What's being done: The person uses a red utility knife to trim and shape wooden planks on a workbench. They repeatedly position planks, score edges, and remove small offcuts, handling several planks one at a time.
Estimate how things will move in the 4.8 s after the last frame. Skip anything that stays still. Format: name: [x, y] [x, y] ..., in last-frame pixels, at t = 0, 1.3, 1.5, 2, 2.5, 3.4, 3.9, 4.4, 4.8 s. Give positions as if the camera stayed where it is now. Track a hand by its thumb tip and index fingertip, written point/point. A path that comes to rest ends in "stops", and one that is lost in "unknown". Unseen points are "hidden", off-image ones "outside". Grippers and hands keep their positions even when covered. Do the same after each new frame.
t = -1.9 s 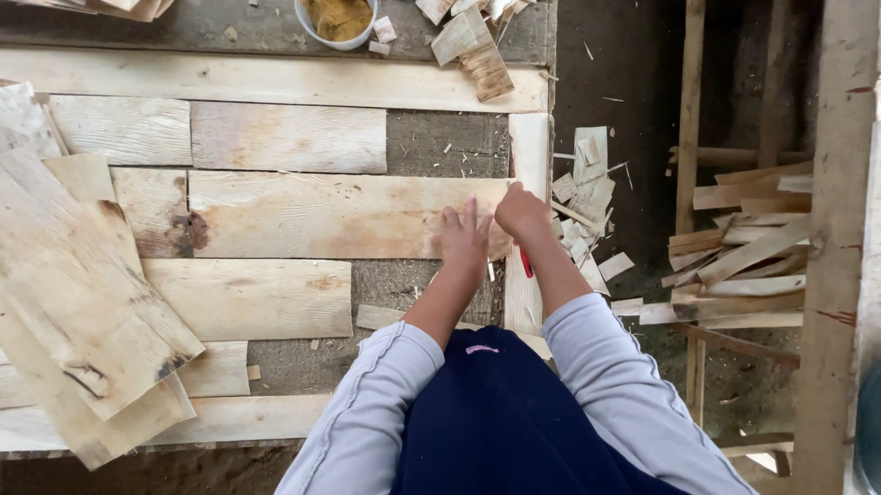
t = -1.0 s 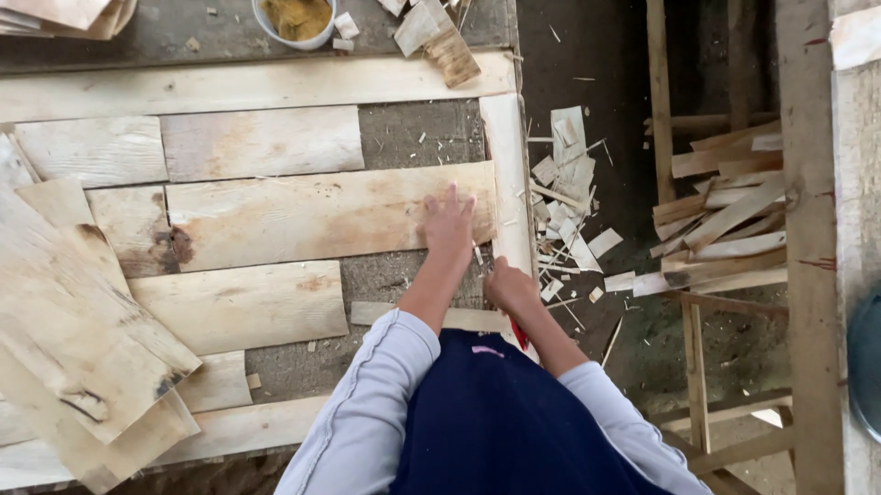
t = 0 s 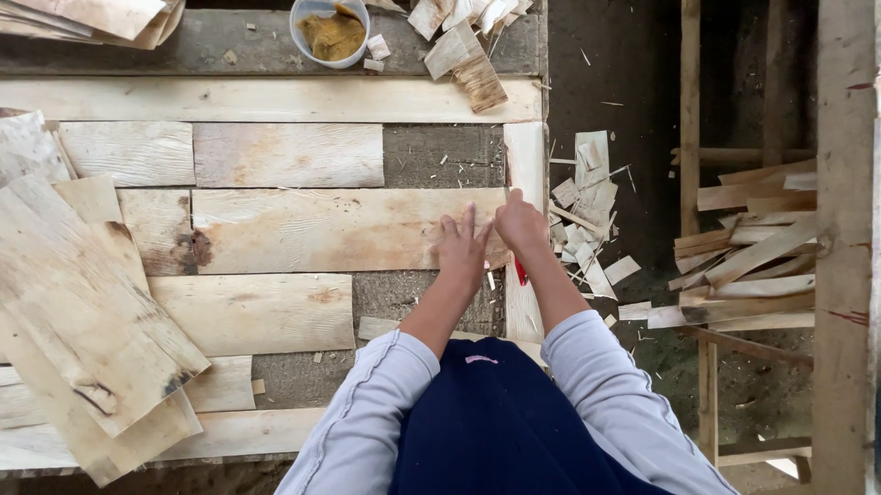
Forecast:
red utility knife: [520, 268] [516, 330] [516, 367] [513, 298] [519, 267] [515, 330] [492, 326] [470, 322] [470, 322]
left hand: [483, 270]/[487, 227] [482, 263]/[489, 228] [485, 265]/[488, 227] [481, 266]/[487, 228] [478, 265]/[487, 225] [483, 260]/[490, 229] [484, 266]/[488, 228] [468, 241]/[469, 199] [463, 229]/[469, 197]
right hand: [505, 209]/[507, 208] [507, 273]/[506, 274] [505, 302]/[506, 300] [503, 241]/[509, 243] [501, 210]/[506, 209] [506, 274]/[506, 272] [485, 316]/[491, 317] [499, 252]/[513, 235] [495, 244]/[514, 224]

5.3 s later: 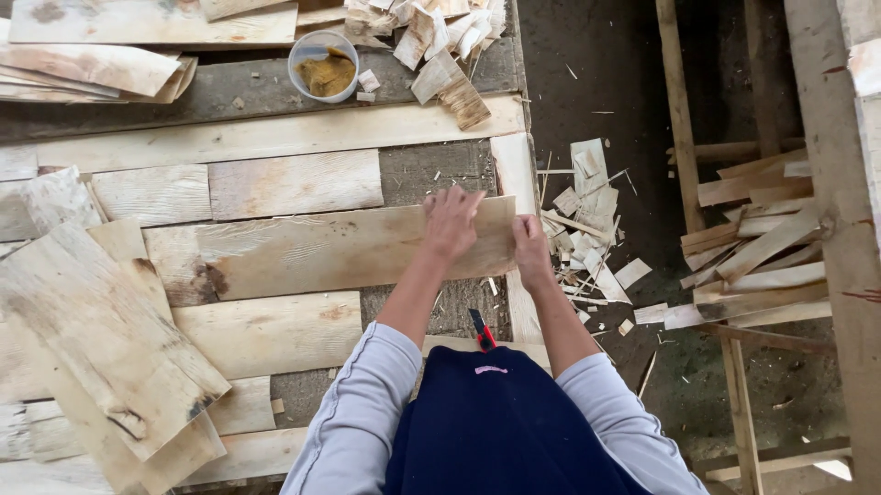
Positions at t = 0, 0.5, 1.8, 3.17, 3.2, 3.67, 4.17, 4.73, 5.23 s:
long wooden plank with a dark knot: [358, 249] [366, 260] [339, 405] [365, 395] [361, 393] [355, 391] [367, 386] [358, 377] [449, 239]
left hand: [472, 216]/[482, 199] [536, 222]/[532, 219] [536, 325]/[526, 324] [553, 300]/[540, 298] [552, 300]/[540, 297] [543, 290]/[530, 289] [545, 288]/[531, 289] [544, 284]/[529, 285] [602, 403]/[570, 373]
right hand: [509, 222]/[504, 225] [572, 237]/[561, 240] [575, 320]/[555, 329] [583, 336]/[564, 338] [581, 336]/[566, 337] [585, 327]/[560, 331] [577, 338]/[562, 348] [575, 342]/[565, 364] [647, 311]/[623, 324]

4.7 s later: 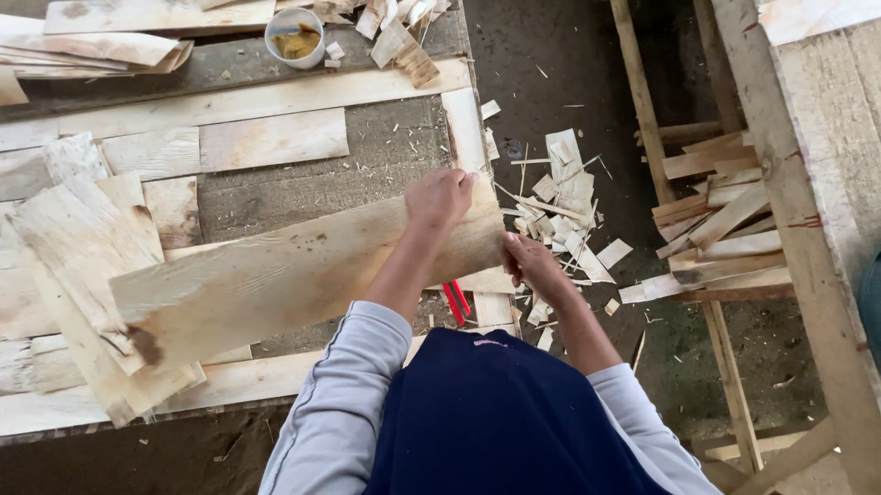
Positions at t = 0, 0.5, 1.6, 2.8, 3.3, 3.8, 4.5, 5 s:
long wooden plank with a dark knot: [317, 268] [380, 121] [280, 125] [266, 129] [250, 157] [220, 156] [266, 184] [315, 198]
red utility knife: [454, 297] [454, 297] [454, 297] [454, 297] [454, 297] [454, 297] [465, 243] [454, 226]
left hand: [474, 176]/[466, 186] [521, 261]/[504, 258] [490, 217]/[487, 201] [492, 235]/[490, 223] [485, 244]/[481, 230] [455, 231]/[444, 219] [445, 225]/[440, 230] [419, 225]/[418, 236]
right hand: [510, 236]/[505, 259] [559, 186]/[543, 204] [510, 206]/[501, 228] [503, 235]/[502, 254] [492, 240]/[493, 258] [477, 252]/[473, 252] [472, 225]/[475, 221] [467, 221]/[472, 208]

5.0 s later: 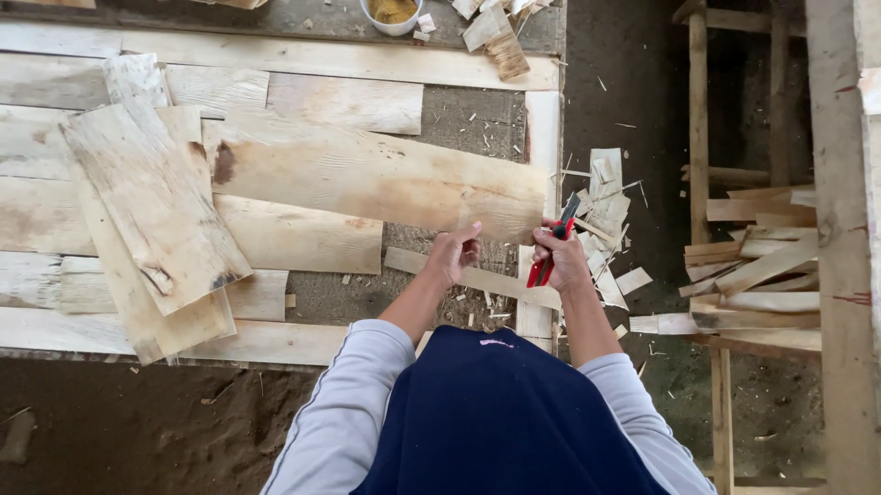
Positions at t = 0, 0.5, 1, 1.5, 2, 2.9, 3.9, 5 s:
long wooden plank with a dark knot: [383, 177] [368, 203] [370, 212] stops
red utility knife: [552, 246] [523, 230] [526, 221] [510, 174] [521, 212] [506, 164] [519, 242] [514, 214]
left hand: [483, 226]/[478, 236] [466, 247]/[469, 252] [486, 231]/[484, 196] [488, 237]/[485, 198] unknown
right hand: [532, 232]/[539, 220] [505, 225]/[512, 215] [509, 221]/[516, 219] [499, 193]/[512, 198] [498, 199]/[511, 201] [498, 192]/[511, 195] [504, 241]/[515, 247] [501, 236]/[511, 235]

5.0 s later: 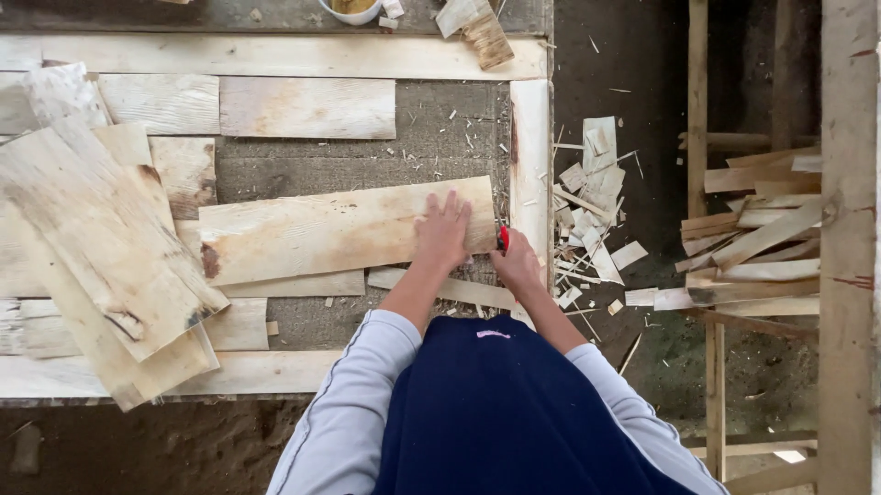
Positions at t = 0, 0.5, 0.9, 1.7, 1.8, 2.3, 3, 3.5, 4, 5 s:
long wooden plank with a dark knot: [347, 230] [345, 230] [372, 210] [365, 176] stops
red utility knife: [504, 241] [505, 255] [536, 265] [507, 224] [505, 220] [501, 213] [503, 212] stops
left hand: [470, 261]/[469, 207] [454, 263]/[467, 213] [464, 268]/[484, 221] [413, 231]/[407, 190] [414, 231]/[407, 189] [410, 220]/[405, 186] stops
right hand: [492, 249]/[503, 246] [490, 239]/[495, 238] [522, 243]/[533, 237] [504, 206]/[514, 202] [502, 204]/[513, 200] [499, 201]/[509, 197] [499, 202]/[508, 198] [500, 205]/[510, 201] stops

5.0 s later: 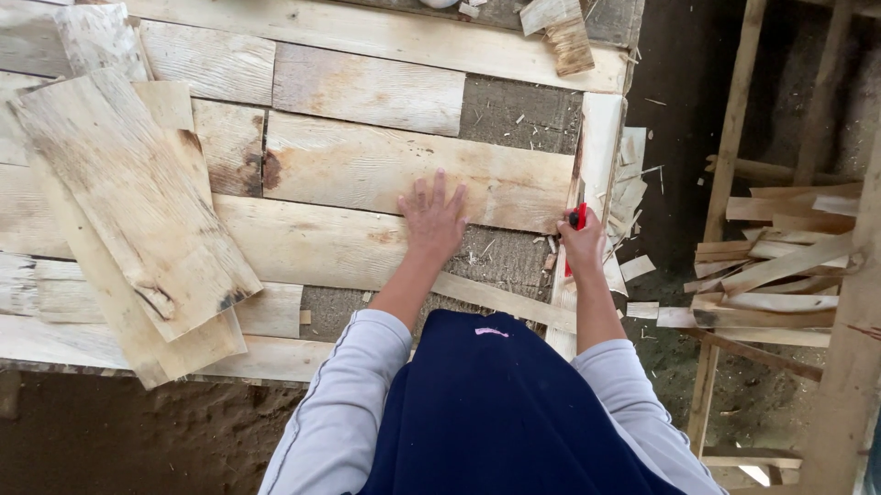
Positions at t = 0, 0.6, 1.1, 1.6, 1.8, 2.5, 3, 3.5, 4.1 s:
red utility knife: [575, 230] [566, 218] [556, 222] [548, 264] [543, 265] [507, 313] stops
narrow wood strip: [498, 300] [498, 300] [498, 300] [498, 300] [493, 301] [484, 311] [478, 314] [489, 311] [478, 311]
left hand: [464, 222]/[462, 191] [466, 222]/[463, 190] [467, 223]/[463, 189] [489, 297]/[492, 279] [484, 299]/[493, 281] [493, 317]/[493, 308] [497, 317]/[493, 311] [510, 309]/[513, 297] [498, 302]/[502, 299]
right hand: [560, 226]/[565, 216] [550, 220]/[558, 208] [543, 223]/[547, 214] [550, 275]/[550, 262] [547, 275]/[547, 260] [536, 261]/[536, 249] [537, 257]/[537, 252] [533, 269]/[532, 254] [564, 295]/[565, 281]

